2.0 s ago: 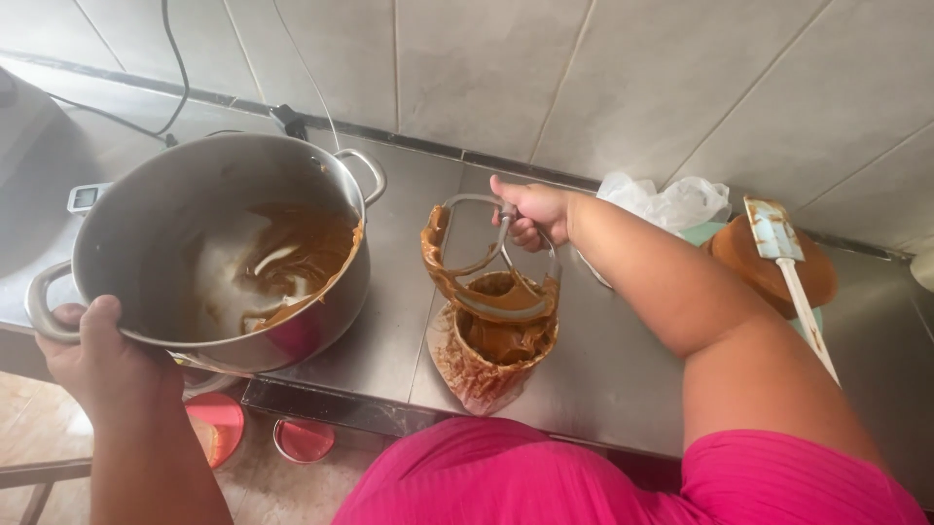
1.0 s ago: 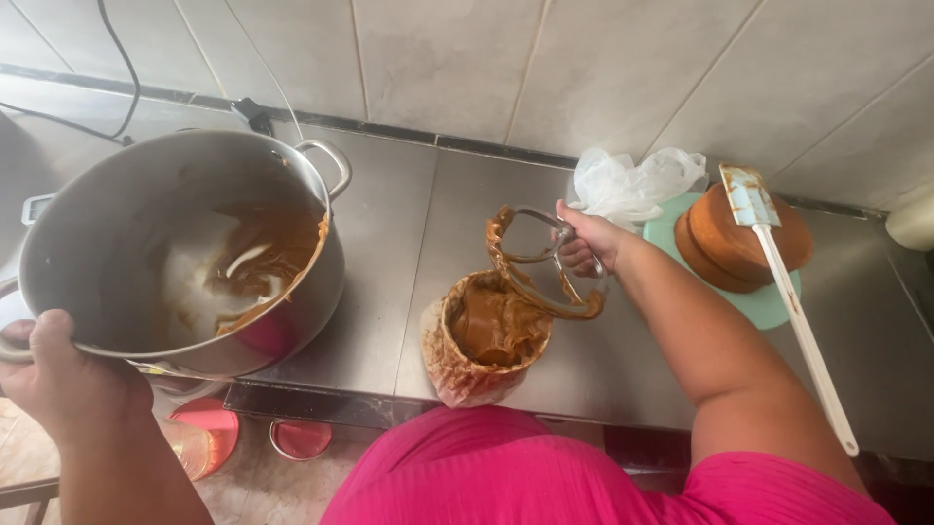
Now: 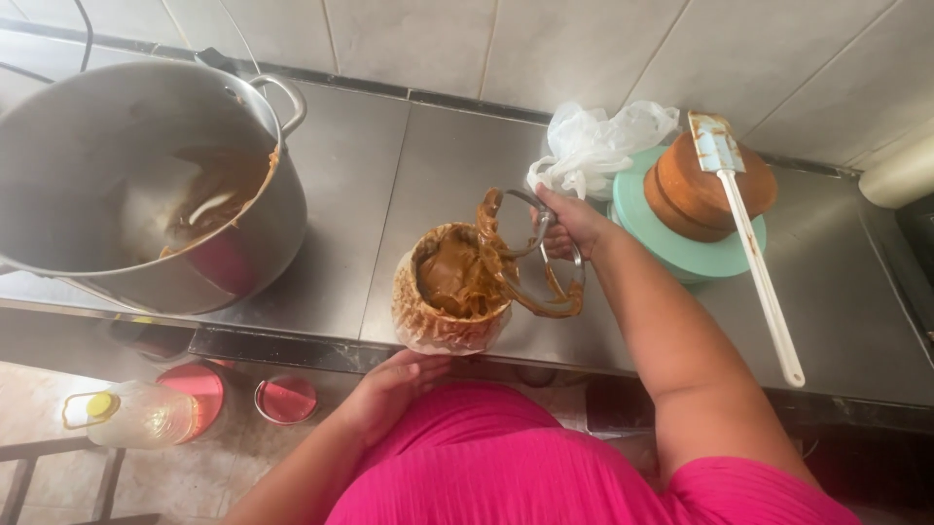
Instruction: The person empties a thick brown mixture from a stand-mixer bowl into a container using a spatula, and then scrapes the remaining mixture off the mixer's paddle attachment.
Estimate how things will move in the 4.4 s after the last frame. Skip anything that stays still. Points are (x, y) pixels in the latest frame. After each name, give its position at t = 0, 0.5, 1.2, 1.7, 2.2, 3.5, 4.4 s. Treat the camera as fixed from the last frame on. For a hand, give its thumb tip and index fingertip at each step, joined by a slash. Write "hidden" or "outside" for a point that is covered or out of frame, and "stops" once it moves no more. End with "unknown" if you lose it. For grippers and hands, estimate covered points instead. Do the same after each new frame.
metal mixer paddle attachment: (530, 255) (556, 263) (588, 207) (518, 196) (461, 182) (432, 138) (430, 115)
white-handled silicone spatula: (746, 238) (746, 238) (746, 238) (746, 238) hidden (718, 190) (624, 281)
round container of brown mixture: (451, 289) (455, 285) (445, 255) stops
left hand: (420, 375)/(442, 352) (430, 375)/(446, 325) (394, 328)/(404, 295) (529, 173)/(503, 111) (492, 155)/(496, 86) (438, 67)/(406, 76) (395, 32)/(379, 70)
right hand: (535, 184)/(543, 223) (553, 197)/(564, 232) (651, 136)/(642, 166) (531, 165)/(538, 97) (535, 125)/(537, 63) (834, 330)/(814, 269) (722, 406)/(703, 346)

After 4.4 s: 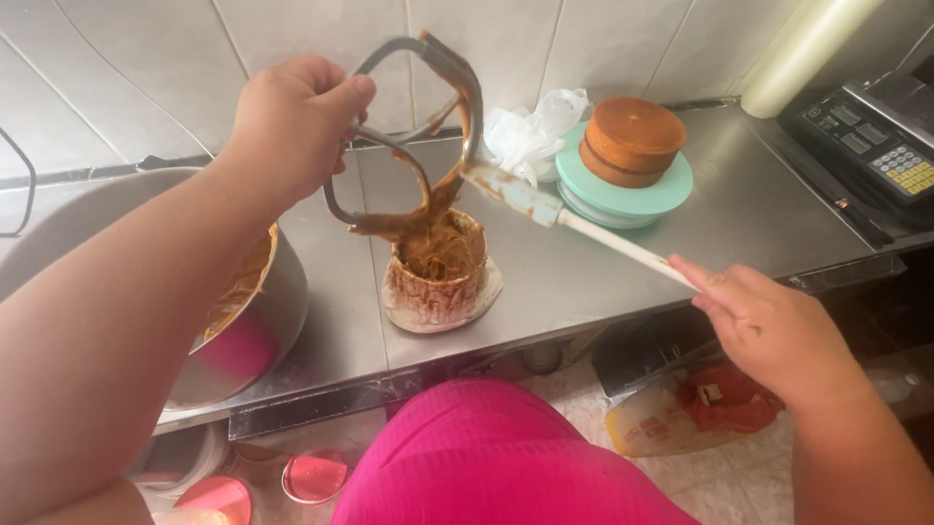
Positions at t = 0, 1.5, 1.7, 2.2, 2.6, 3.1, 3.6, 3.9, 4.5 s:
metal mixer paddle attachment: (409, 143) (423, 90) (383, 94) (363, 127) (349, 135) (361, 153) (366, 156) stops
white-handled silicone spatula: (598, 235) (559, 271) (582, 272) (571, 291) (632, 277) (587, 198) (593, 214) (602, 207) (603, 215)
left hand: (363, 85)/(357, 119) (375, 116)/(377, 136) (336, 125)/(347, 138) (309, 168)/(330, 174) (295, 177)/(314, 187) (293, 189)/(311, 201) (293, 185)/(312, 197) (289, 179)/(307, 194) (290, 175)/(308, 189)
right hand: (711, 305)/(679, 263) (657, 328)/(626, 295) (670, 335)/(645, 298) (643, 342)/(622, 312) (701, 332)/(685, 294) (680, 263)/(672, 247) (686, 266)/(676, 255) (700, 268)/(694, 256) (697, 269)/(690, 257)

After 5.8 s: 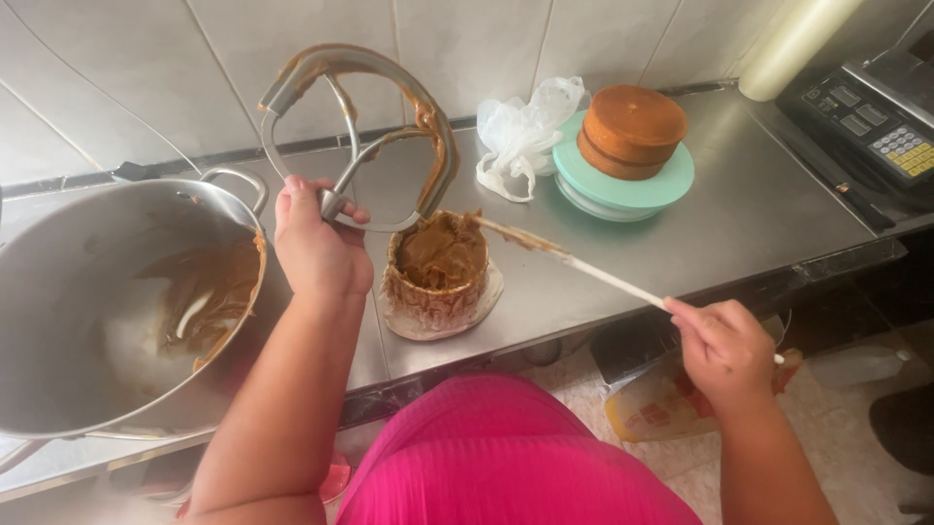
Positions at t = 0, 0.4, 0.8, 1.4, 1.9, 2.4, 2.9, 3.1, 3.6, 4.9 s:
metal mixer paddle attachment: (359, 137) (358, 146) (388, 153) (425, 153) (447, 155) (394, 156) (367, 148) (386, 148) (416, 143) (365, 144)
white-handled silicone spatula: (598, 274) (588, 312) (644, 259) (608, 197) (607, 215) (583, 261) (590, 315) (596, 266) (565, 231) (589, 208)
left hand: (294, 182)/(323, 187) (288, 190)/(317, 193) (339, 192)/(342, 204) (387, 199)/(380, 202) (393, 202)/(384, 213) (348, 198)/(348, 207) (317, 194)/(327, 196) (353, 200)/(353, 197) (380, 204)/(383, 204) (284, 180)/(297, 184)
right hand: (682, 311)/(668, 302) (664, 347)/(648, 344) (718, 305)/(726, 314) (711, 228)/(693, 230) (703, 271)/(698, 251) (658, 302)/(660, 291) (648, 348)/(649, 349) (662, 304)/(665, 314) (637, 267)/(639, 272) (648, 272)/(658, 257)

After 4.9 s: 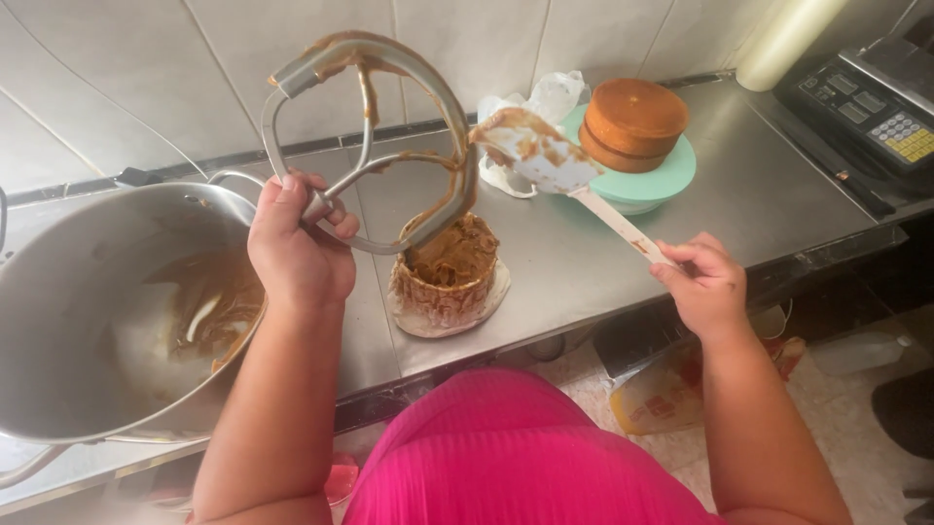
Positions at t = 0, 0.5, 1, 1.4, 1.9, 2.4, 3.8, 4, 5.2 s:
metal mixer paddle attachment: (369, 143) (375, 143) (345, 140) (357, 143) (420, 159) (456, 172) (430, 171) (432, 174) (403, 154)
white-handled silicone spatula: (591, 201) (582, 233) (571, 287) (590, 308) (554, 221) (560, 208) (594, 196) (596, 194) (581, 241)
left hand: (289, 181)/(303, 185) (294, 184)/(309, 184) (280, 196)/(294, 194) (300, 190)/(311, 196) (386, 221)/(385, 222) (418, 232)/(412, 231) (374, 224)/(385, 229) (379, 224)/(388, 228) (365, 213)/(358, 212)
right hand: (651, 263)/(661, 247) (633, 284)/(644, 270) (622, 336)/(627, 326) (650, 354)/(655, 344) (616, 298)/(627, 280) (620, 281)/(631, 262) (653, 286)/(666, 267) (652, 286)/(667, 267) (641, 258)/(634, 254)

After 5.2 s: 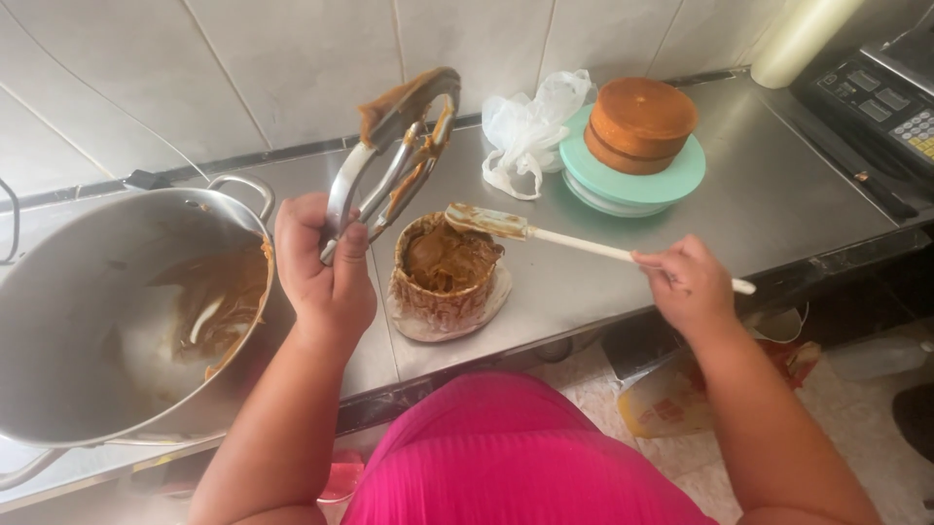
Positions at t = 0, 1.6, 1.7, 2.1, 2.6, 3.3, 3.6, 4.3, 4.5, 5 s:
metal mixer paddle attachment: (394, 160) (413, 158) (414, 156) (425, 190) (417, 182) (415, 170) (420, 174) (440, 177) (441, 184) (377, 137)
white-handled silicone spatula: (584, 245) (684, 136) (687, 132) (659, 95) (647, 112) (663, 157) (652, 155) (623, 185) (623, 191) (632, 226)
left hand: (355, 220)/(349, 219) (403, 217)/(366, 240) (400, 216)/(372, 241) (409, 231)/(401, 256) (411, 251)/(387, 258) (381, 216)/(355, 252) (394, 221)/(365, 249) (405, 249)/(373, 254) (397, 261)/(373, 260) (349, 199)/(332, 215)
right hand: (645, 263)/(638, 259) (889, 95)/(898, 105) (894, 92)/(903, 97) (844, 80)/(860, 44) (784, 85)/(772, 95) (780, 156)/(788, 163) (764, 155)/(768, 163) (752, 152)/(733, 165) (750, 156)/(739, 167) (728, 239)/(727, 227)

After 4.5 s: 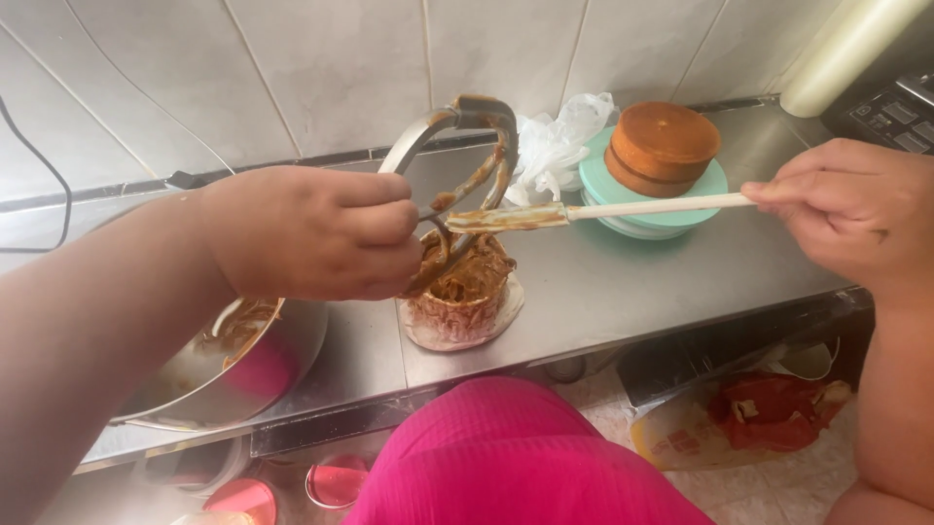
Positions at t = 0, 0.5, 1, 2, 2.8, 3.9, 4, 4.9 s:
metal mixer paddle attachment: (452, 190) (396, 143) (378, 119) (413, 133) (473, 148) (443, 113) (432, 109) (396, 111)
white-handled silicone spatula: (635, 207) (644, 244) (562, 330) (611, 266) (590, 273) (584, 265) (576, 267) (607, 257)
left hand: (406, 260)/(384, 258) (366, 200)/(349, 214) (348, 158)/(333, 198) (368, 200)/(376, 222) (430, 219)/(429, 229) (414, 189)/(380, 206) (414, 179)/(382, 192) (319, 140)/(348, 167)
right hand: (764, 177)/(751, 188) (742, 261)/(741, 248) (631, 363)/(628, 365) (676, 331)/(683, 320) (667, 309)/(660, 295) (662, 306)/(663, 290) (651, 305)/(651, 288) (669, 314)/(671, 297)

